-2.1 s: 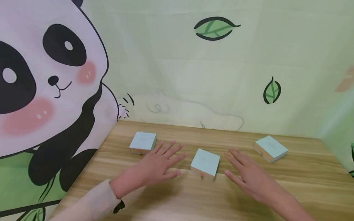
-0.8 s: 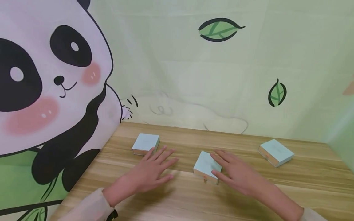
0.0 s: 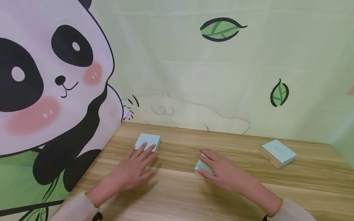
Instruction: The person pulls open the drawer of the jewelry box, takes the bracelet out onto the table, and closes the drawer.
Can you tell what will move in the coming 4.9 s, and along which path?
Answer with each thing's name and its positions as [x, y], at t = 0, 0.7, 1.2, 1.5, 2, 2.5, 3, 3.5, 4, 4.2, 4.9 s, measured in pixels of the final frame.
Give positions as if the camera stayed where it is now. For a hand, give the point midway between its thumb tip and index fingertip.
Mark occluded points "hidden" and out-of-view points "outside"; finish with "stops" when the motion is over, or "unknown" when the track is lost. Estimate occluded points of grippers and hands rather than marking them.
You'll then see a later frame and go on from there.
left hand: [157, 157] [151, 151] [148, 149] [147, 146] [150, 142] [156, 142] [157, 142] [155, 143] [149, 146] [152, 145] [156, 137]

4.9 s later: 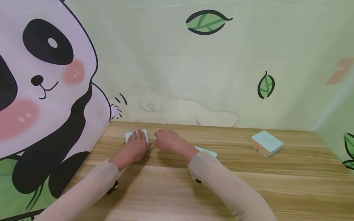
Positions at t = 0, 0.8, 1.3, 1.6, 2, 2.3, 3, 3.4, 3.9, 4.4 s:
left hand: [147, 135] [138, 145] [145, 140] [145, 139] [144, 140] [143, 142] [142, 144] [143, 143] [140, 142] [140, 143]
right hand: [156, 137] [158, 138] [156, 137] [154, 135] [151, 136] [152, 138] [151, 141] [153, 140] [161, 139] [168, 141]

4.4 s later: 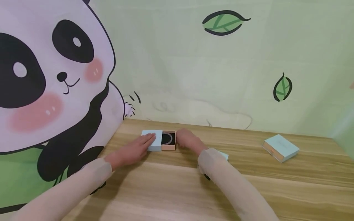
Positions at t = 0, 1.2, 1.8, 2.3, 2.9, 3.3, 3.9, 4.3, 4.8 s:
pale purple bracelet: [165, 139] [165, 139] [165, 139] [165, 139] [165, 139] [169, 139] stops
right hand: [179, 140] [179, 140] [182, 140] [166, 135] [165, 138] stops

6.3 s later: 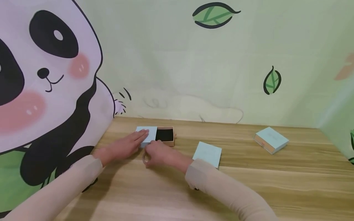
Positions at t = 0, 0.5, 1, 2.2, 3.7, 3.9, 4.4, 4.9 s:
right hand: [148, 157] [147, 156] [147, 156] [174, 134] [168, 133] [166, 133] [159, 134] [158, 134]

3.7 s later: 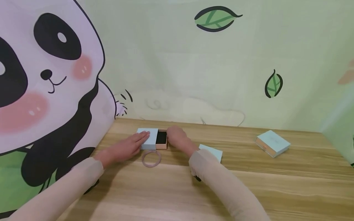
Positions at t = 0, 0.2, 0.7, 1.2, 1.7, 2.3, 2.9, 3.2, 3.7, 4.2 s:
left hand: [146, 139] [146, 140] [145, 140] [146, 139] [146, 138] [147, 138] [153, 139] [153, 140] [150, 140] [153, 142]
right hand: [169, 135] [167, 135] [160, 135] [159, 135] [162, 135] [174, 136] [177, 142] stops

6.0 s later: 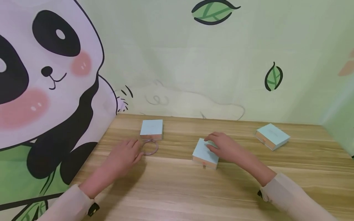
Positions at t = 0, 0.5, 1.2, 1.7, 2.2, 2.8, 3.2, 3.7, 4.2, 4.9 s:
left hand: [143, 145] [177, 155] [208, 153] [215, 151] [214, 152] [212, 153] [205, 153] [203, 152] stops
right hand: [202, 141] [211, 141] [224, 148] [224, 150] [221, 151] [221, 150] [222, 150] [223, 150] stops

